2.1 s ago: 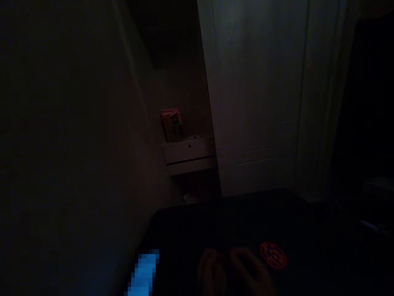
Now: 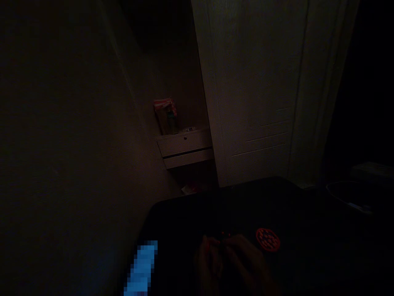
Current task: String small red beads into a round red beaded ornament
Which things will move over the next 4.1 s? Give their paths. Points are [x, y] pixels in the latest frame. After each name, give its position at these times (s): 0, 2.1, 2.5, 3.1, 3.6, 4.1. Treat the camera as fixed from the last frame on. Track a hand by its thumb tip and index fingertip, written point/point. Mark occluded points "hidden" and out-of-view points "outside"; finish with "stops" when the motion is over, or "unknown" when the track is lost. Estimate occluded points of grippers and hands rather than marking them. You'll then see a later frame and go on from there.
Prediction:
right hand: [228, 249]/[221, 245] [228, 250]/[224, 252] [231, 245]/[228, 251] [237, 241]/[233, 247] [231, 243]/[230, 250] [229, 245]/[230, 250]

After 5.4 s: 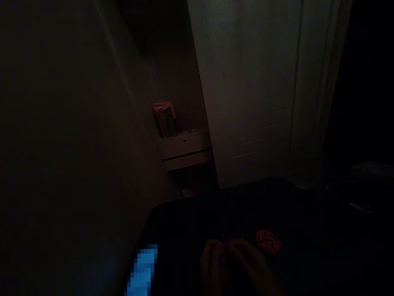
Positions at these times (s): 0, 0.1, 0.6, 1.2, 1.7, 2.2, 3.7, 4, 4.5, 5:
left hand: [220, 243]/[217, 245] [220, 244]/[217, 246] [219, 245]/[213, 245] [219, 243]/[215, 243] [221, 242]/[219, 246] [220, 242]/[219, 245] [218, 241]/[218, 245] [220, 243]/[222, 248] [227, 243]/[226, 248] [229, 244]/[229, 250]
right hand: [231, 248]/[226, 248] [230, 248]/[227, 251] [226, 254]/[234, 259] [240, 236]/[240, 242] [241, 239]/[236, 236] [242, 240]/[233, 238] [232, 246]/[225, 245] [230, 254]/[226, 254] [229, 253]/[226, 255] [231, 253]/[229, 257]

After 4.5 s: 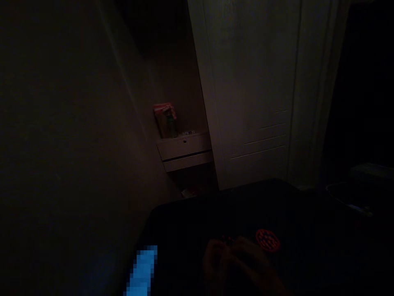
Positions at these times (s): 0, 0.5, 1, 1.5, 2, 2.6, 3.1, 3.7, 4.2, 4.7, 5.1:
left hand: [228, 245]/[226, 250] [230, 246]/[229, 252] [227, 245]/[228, 254] [220, 243]/[220, 249] stops
right hand: [230, 255]/[226, 257] [232, 255]/[230, 259] [235, 255]/[235, 258] [240, 244]/[236, 243] [236, 242]/[234, 247] [234, 247]/[230, 246] [234, 245]/[230, 250] [230, 249]/[234, 257] stops

